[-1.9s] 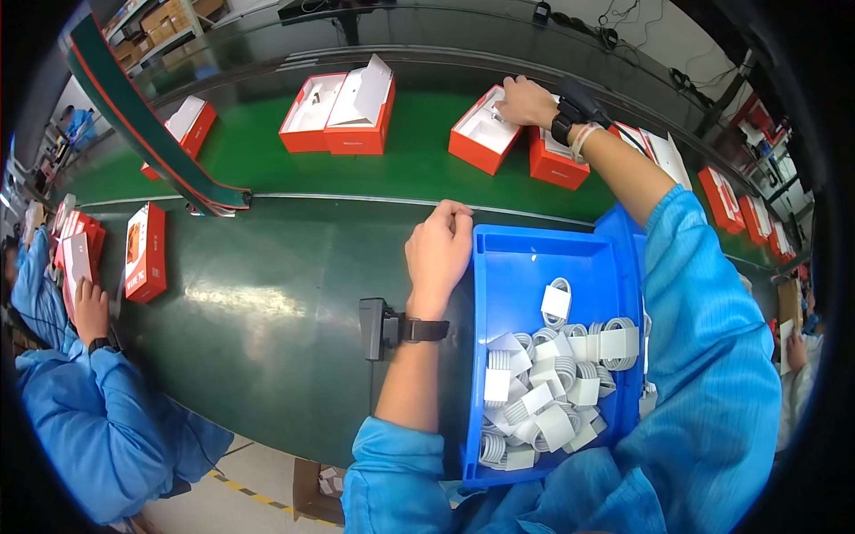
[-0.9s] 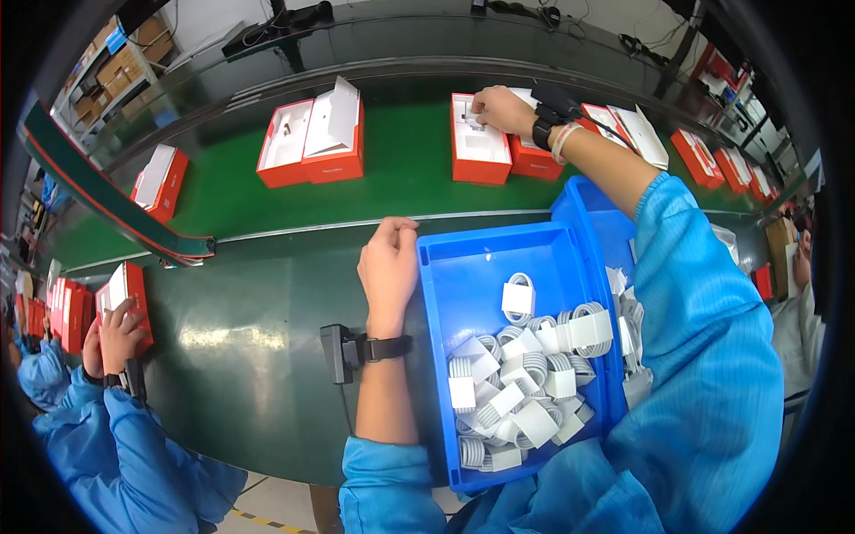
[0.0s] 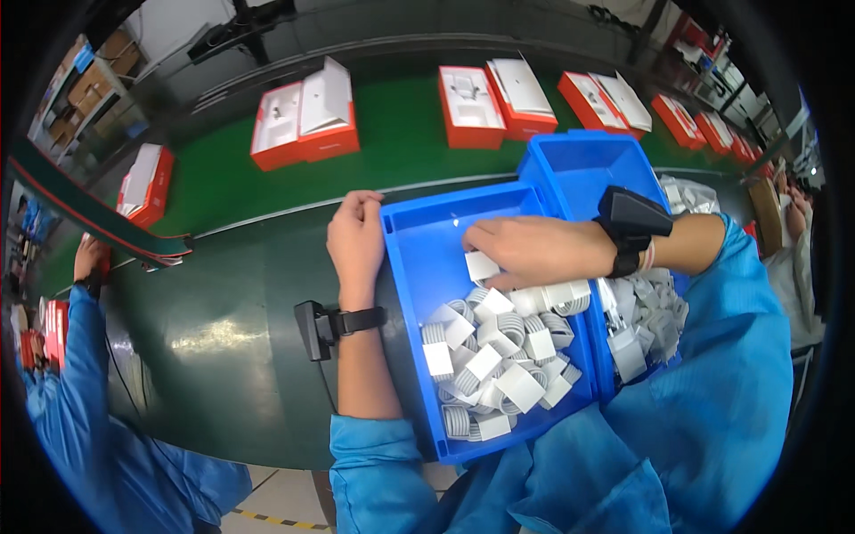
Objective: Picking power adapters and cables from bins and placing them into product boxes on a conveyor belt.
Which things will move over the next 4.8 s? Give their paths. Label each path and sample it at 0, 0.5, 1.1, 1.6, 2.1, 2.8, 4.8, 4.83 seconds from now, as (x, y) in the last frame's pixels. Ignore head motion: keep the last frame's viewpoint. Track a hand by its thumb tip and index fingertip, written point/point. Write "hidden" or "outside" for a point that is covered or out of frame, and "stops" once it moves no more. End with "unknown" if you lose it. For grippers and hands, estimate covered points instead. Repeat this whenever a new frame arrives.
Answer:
coiled white cable: (482, 264) (399, 118) (487, 41) (520, 108) (534, 119) (557, 117) hidden hidden
white power adapter: hidden hidden (622, 209) (622, 209) (622, 209) (608, 209) (442, 74) (442, 75)
right hand: (496, 286)/(479, 250) (424, 141)/(377, 92) (498, 58)/(472, 28) (531, 124)/(509, 99) (538, 123)/(533, 114) (622, 221)/(602, 194) (448, 75)/(435, 60) (450, 75)/(437, 60)

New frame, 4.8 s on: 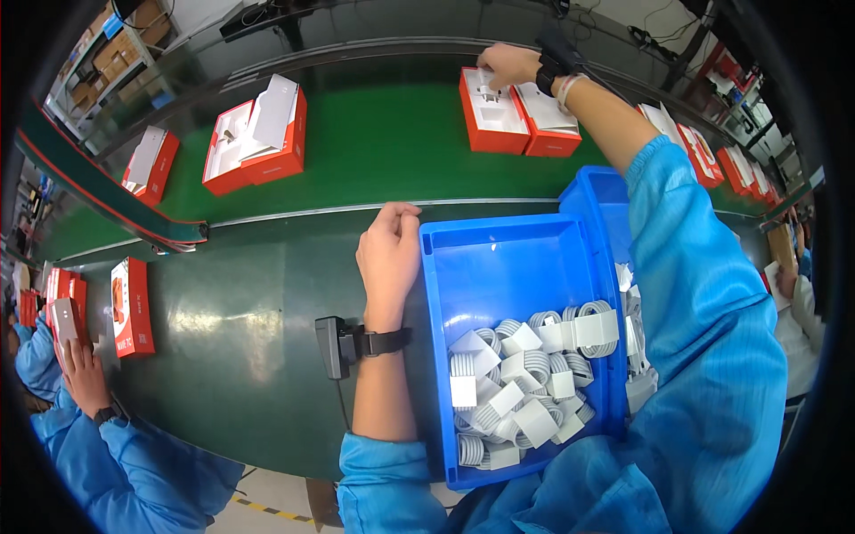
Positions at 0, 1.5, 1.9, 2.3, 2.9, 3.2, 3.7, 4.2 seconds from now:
white power adapter: (486, 81) hidden (546, 99) (546, 99) (546, 99) (546, 99) (546, 99) hidden
coiled white cable: (596, 328) (581, 337) (589, 211) (579, 113) (569, 129) (580, 133) hidden hidden
left hand: (408, 213)/(413, 214) (400, 206)/(409, 207) (401, 213)/(409, 213) (403, 208)/(412, 209) (396, 212)/(405, 216) (397, 210)/(405, 214) (383, 212)/(394, 214) (378, 213)/(389, 218)
right hand: (497, 85)/(485, 67) (586, 346)/(566, 321) (603, 329)/(595, 306) (598, 134)/(572, 99) (581, 140)/(566, 118) (588, 144)/(576, 127) (580, 151)/(575, 148) (636, 165)/(620, 155)

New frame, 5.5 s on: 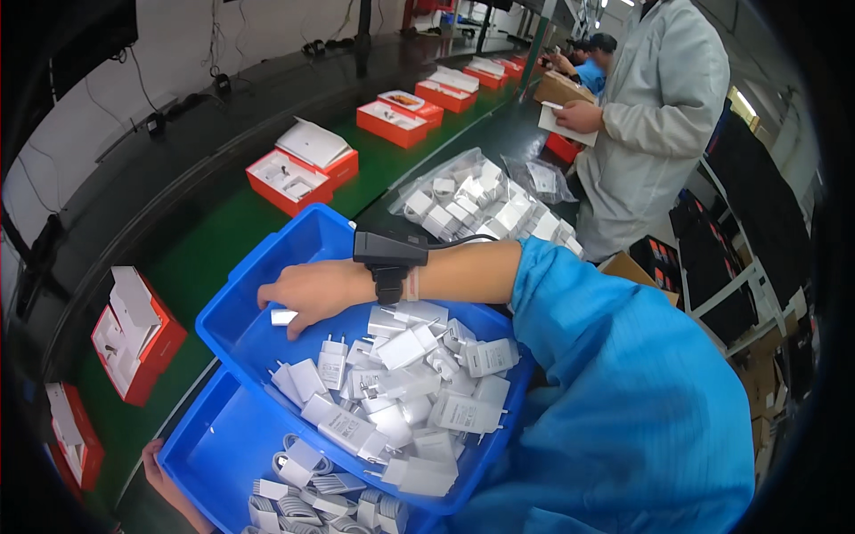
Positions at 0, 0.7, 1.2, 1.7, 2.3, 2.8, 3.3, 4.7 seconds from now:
white power adapter: (283, 316) (308, 309) (94, 116) (139, 274) (153, 256) hidden hidden (207, 215)
coiled white cable: (307, 445) (307, 445) (307, 445) (307, 445) (307, 445) (307, 445) hidden (209, 235)
left hand: (157, 448)/(164, 447) (168, 421)/(174, 413) (163, 414)/(170, 407) (171, 421)/(177, 415) (167, 424)/(175, 420) (164, 418)/(169, 411) (163, 421)/(169, 411) (167, 419)/(175, 416)
right hand: (297, 339)/(277, 307) (340, 306)/(308, 292) (126, 111)/(110, 80) (140, 279)/(132, 252) (155, 264)/(150, 237) (176, 238)/(171, 232) (300, 464)/(274, 457) (251, 214)/(232, 200)

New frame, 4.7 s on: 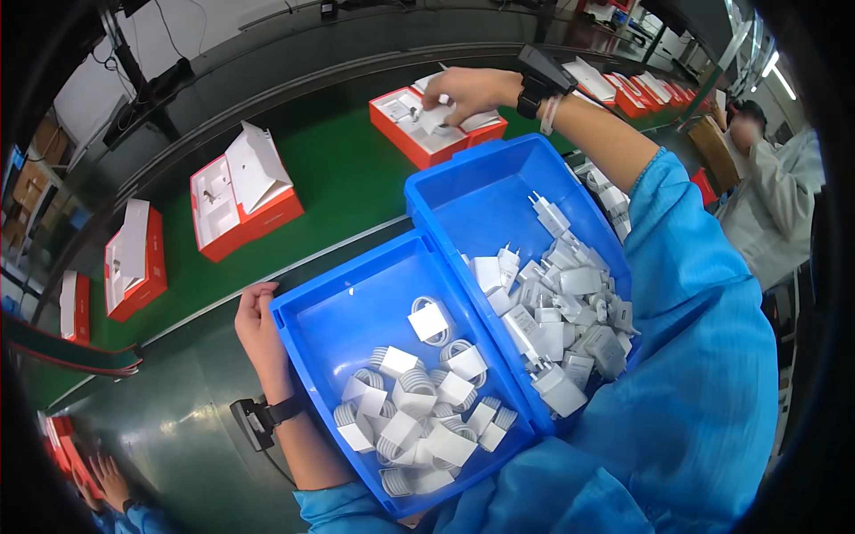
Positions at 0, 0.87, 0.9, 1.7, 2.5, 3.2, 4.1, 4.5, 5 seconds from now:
coiled white cable: (434, 117) (477, 134) (477, 134) (477, 134) hidden hidden hidden hidden hidden
white power adapter: (550, 216) (550, 216) (550, 216) (512, 183) (270, 119) (309, 128) (354, 108) stops
coiled white cable: (429, 320) (429, 320) (429, 320) (429, 320) (429, 320) (429, 320) (410, 344) (322, 164) (374, 141)
right hand: (447, 123)/(427, 105) (502, 169)/(494, 162) (520, 183)/(512, 170) (525, 188)/(497, 171) (263, 122)/(254, 110) (302, 129)/(297, 125) (443, 319)/(426, 309) (359, 150)/(329, 123) (394, 146)/(373, 132)

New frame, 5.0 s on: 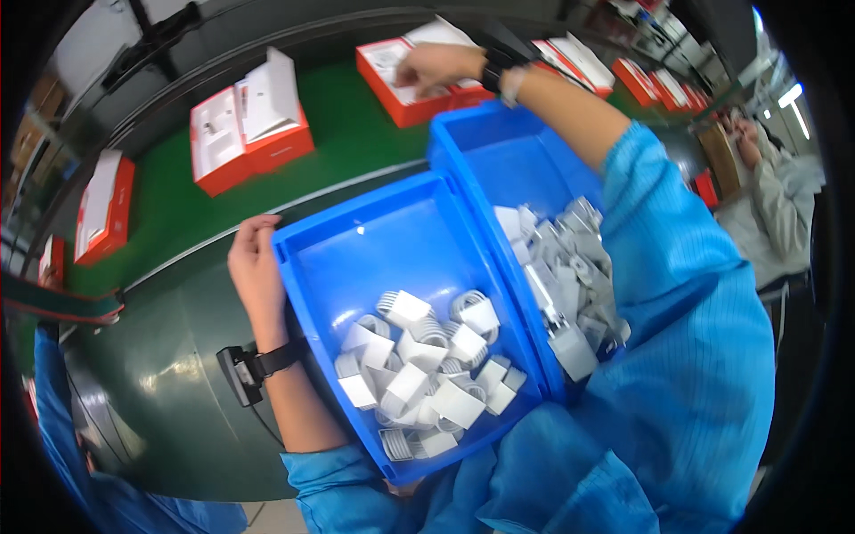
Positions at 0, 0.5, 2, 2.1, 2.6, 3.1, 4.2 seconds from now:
coiled white cable: (407, 85) (510, 81) (510, 81) (510, 81) hidden hidden hidden
white power adapter: hidden hidden (573, 28) (506, 25) (306, 68) (321, 82) (340, 62)
right hand: (418, 101)/(398, 85) (569, 216)/(558, 194) (598, 48)/outside outside (317, 68)/(295, 52) (327, 86)/(320, 78) (437, 295)/(420, 285)

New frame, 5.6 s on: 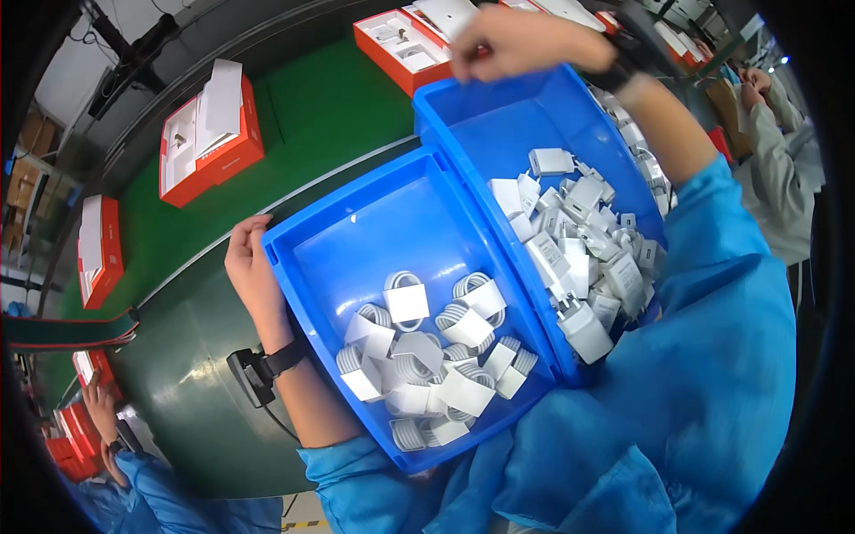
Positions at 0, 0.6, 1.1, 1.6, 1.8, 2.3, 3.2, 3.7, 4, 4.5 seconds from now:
white power adapter: (550, 162) (529, 125) (516, 129) (553, 125) outside (261, 58) (255, 80) stops
coiled white cable: (405, 300) (405, 300) (405, 300) (405, 300) (405, 300) (405, 300) (405, 300) (409, 282) (342, 183) (371, 66)
left hand: (257, 224)/(270, 221) (257, 218)/(268, 215) (254, 216)/(262, 209) (283, 199)/(292, 194) (282, 199)/(292, 196) (287, 204)/(296, 199) (281, 202)/(292, 198) (283, 209)/(293, 207) stops
right hand: (477, 76)/(463, 78) (511, 141)/(478, 120) (485, 156)/(472, 123) (565, 124)/(542, 87) outside (284, 50)/(271, 34) (373, 245)/(358, 227) (442, 283)/(413, 263) (387, 175)/(348, 149) (378, 69)/(365, 53)

